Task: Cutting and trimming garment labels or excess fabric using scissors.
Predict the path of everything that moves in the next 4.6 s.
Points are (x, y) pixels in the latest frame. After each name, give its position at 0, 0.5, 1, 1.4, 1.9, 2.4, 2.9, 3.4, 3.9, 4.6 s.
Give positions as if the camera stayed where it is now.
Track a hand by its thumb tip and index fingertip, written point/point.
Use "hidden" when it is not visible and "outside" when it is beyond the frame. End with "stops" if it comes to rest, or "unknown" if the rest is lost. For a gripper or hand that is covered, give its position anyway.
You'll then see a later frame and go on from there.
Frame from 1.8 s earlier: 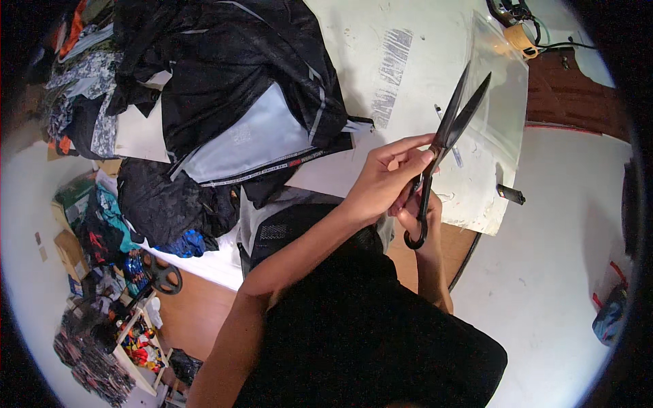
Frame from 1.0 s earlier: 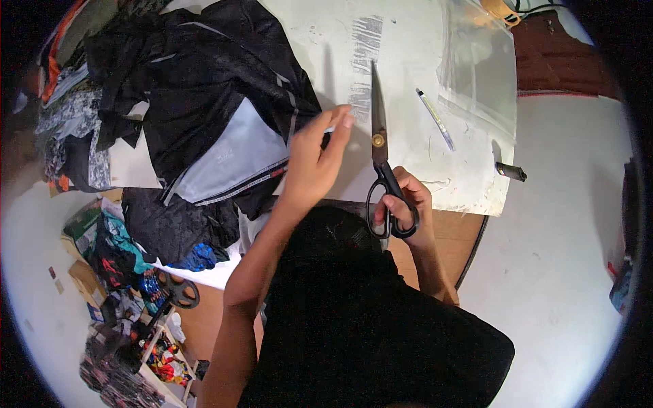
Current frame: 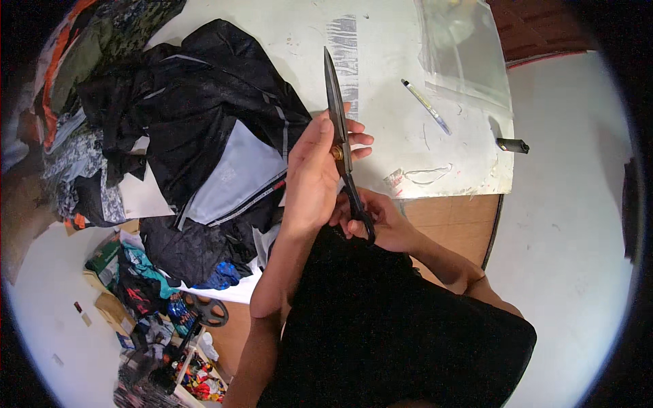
black tailor's scissors: (343, 151) (334, 142) (352, 145) (375, 145) (317, 152) (346, 154) (342, 118) (356, 98) (407, 128) (404, 105)
left hand: (324, 122)/(344, 105) (317, 142)/(335, 116) (338, 144)/(357, 125) (360, 145)/(368, 133) (298, 161)/(329, 124) (325, 164)/(359, 128) (325, 113)/(342, 89) (345, 104)/(357, 83) (403, 136)/(405, 114) (329, 118)/(321, 120)
right hand: (344, 225)/(336, 205) (339, 231)/(330, 202) (369, 220)/(351, 216) (414, 231)/(329, 182) (362, 158)/(362, 141) (358, 156)/(357, 139) (393, 187)/(377, 146) (379, 204)/(356, 154) (431, 211)/(388, 180) (382, 158)/(395, 159)

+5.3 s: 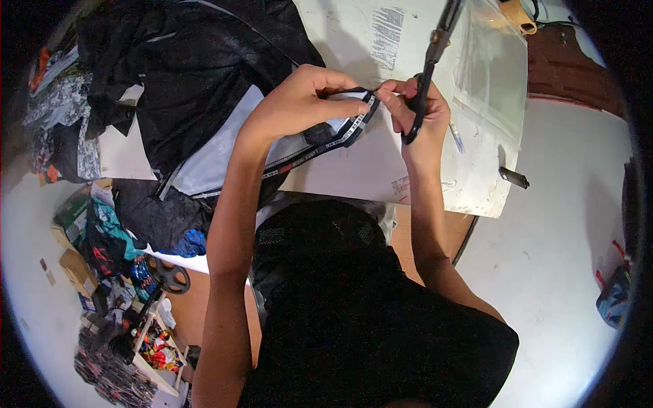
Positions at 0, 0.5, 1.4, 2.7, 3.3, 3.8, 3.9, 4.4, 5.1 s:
black tailor's scissors: (437, 43) (443, 42) (429, 50) (439, 58) (381, 127) (378, 129) (379, 129) (382, 130) (462, 63)
left hand: (363, 106)/(355, 108) (368, 106)/(362, 106) (366, 100)/(368, 91) (369, 96)/(363, 94) (350, 58)/(345, 54) (353, 66)/(349, 63) (353, 66)/(350, 63) (358, 67)/(356, 64) (365, 93)/(362, 85)
right hand: (381, 93)/(402, 95) (385, 95)/(407, 89) (384, 92)/(400, 94) (385, 94)/(401, 99) (396, 197)/(377, 181) (387, 203)/(385, 188) (382, 203)/(385, 188) (371, 196)/(388, 190) (382, 100)/(406, 106)

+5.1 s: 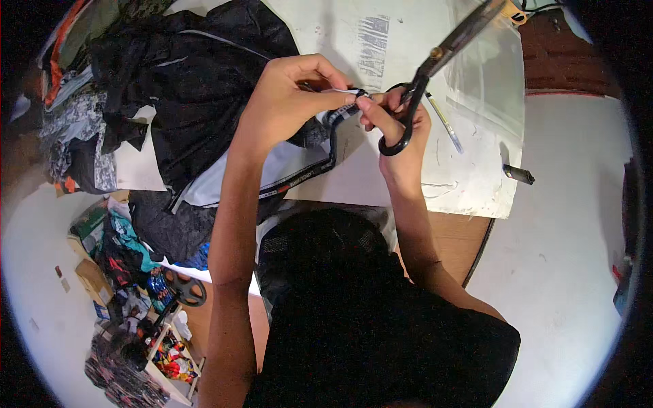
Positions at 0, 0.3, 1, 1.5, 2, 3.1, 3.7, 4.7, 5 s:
black tailor's scissors: (437, 57) (449, 54) (469, 59) (477, 61) (468, 62) (363, 153) (365, 155) (371, 150) (415, 112)
left hand: (346, 99)/(342, 93) (328, 106)/(323, 99) (323, 109)/(333, 80) (338, 98)/(340, 86) (330, 88)/(334, 85) (324, 56)/(330, 58) (318, 55)/(328, 56) (317, 55)/(328, 58) (339, 75)/(346, 75)
right hand: (363, 105)/(387, 108) (375, 105)/(404, 107) (390, 103)/(418, 105) (394, 103)/(423, 106) (391, 100)/(420, 104) (388, 208)/(377, 218) (388, 211)/(381, 220) (370, 200)/(378, 216) (412, 152)/(404, 171)

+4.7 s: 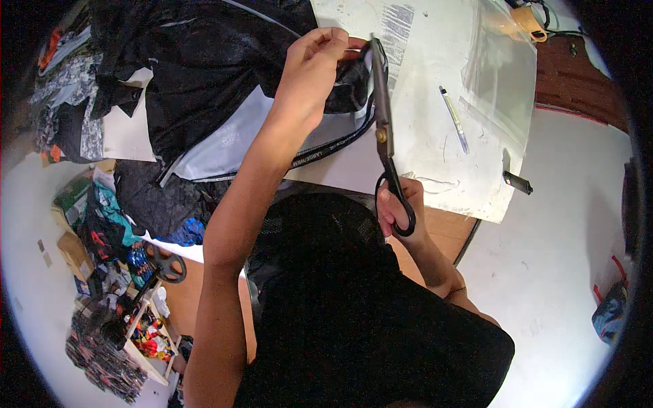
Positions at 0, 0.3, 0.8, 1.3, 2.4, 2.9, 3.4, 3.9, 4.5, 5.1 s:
black tailor's scissors: (384, 138) (432, 107) (432, 70) (419, 57) stops
black long-sleeve jersey with pale lining: (222, 73) (227, 70) (227, 70) (221, 71) (216, 78) (220, 69) (225, 39) (225, 42) (226, 35) (218, 32)
left hand: (347, 32)/(356, 37) (368, 57)/(375, 57) (400, 206)/(417, 200) (322, 154)/(319, 138) (218, 170)/(204, 145) (177, 184)/(167, 163) (132, 170)/(129, 150) (130, 145)/(133, 143) (127, 148)/(130, 144) (113, 154)/(116, 152)
right hand: (379, 189)/(384, 206) (428, 146)/(415, 164) (418, 100)/(424, 115) (425, 100)/(435, 83) (405, 62)/(378, 49) (414, 17)/(405, 2) (417, 1)/outside (388, 4)/outside outside outside

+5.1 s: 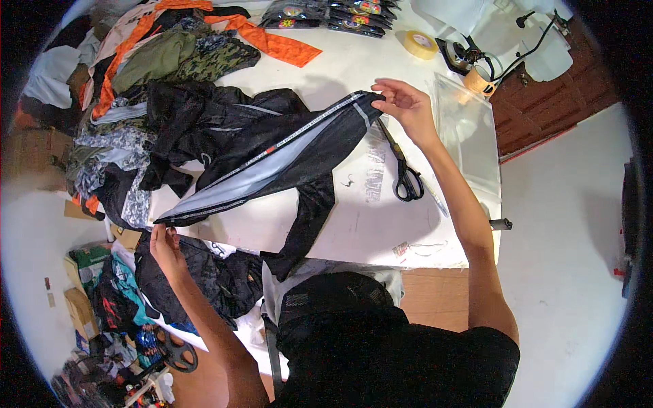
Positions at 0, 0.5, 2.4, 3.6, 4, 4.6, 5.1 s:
black tailor's scissors: (397, 153) (397, 153) (397, 153) (401, 168) (424, 170) (444, 174) (429, 195)
black long-sleeve jersey with pale lining: (255, 143) (257, 142) (36, 110) (233, 135) (282, 122) (318, 127) (314, 83)

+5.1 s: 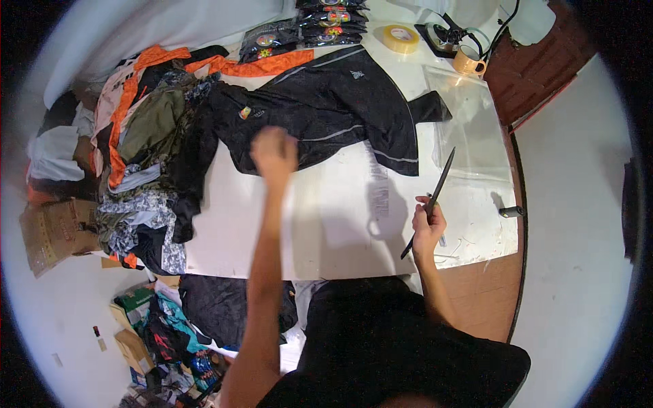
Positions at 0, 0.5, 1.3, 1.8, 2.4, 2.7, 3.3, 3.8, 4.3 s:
black tailor's scissors: (431, 204) (408, 209) (423, 94) (379, 184) (361, 223) (365, 213) (373, 215) (375, 212) (378, 208)
black long-sleeve jersey with pale lining: (301, 114) (300, 109) (293, 121) (290, 146) (279, 171) (276, 173) (275, 179) (274, 183) (268, 202)
left hand: (288, 142)/(280, 134) (355, 141)/(352, 124) (250, 207)/(250, 202) (334, 277)/(316, 261) (321, 248)/(323, 243) (313, 249)/(316, 245) (301, 249)/(309, 247) (315, 251)/(325, 247) (332, 271)/(339, 269)
right hand: (417, 208)/(417, 198) (392, 208)/(394, 202) (407, 97)/(417, 90) (369, 193)/(369, 189) (340, 250)/(352, 237) (343, 236)/(357, 228) (349, 238)/(364, 228) (350, 227)/(366, 219) (353, 239)/(369, 226)

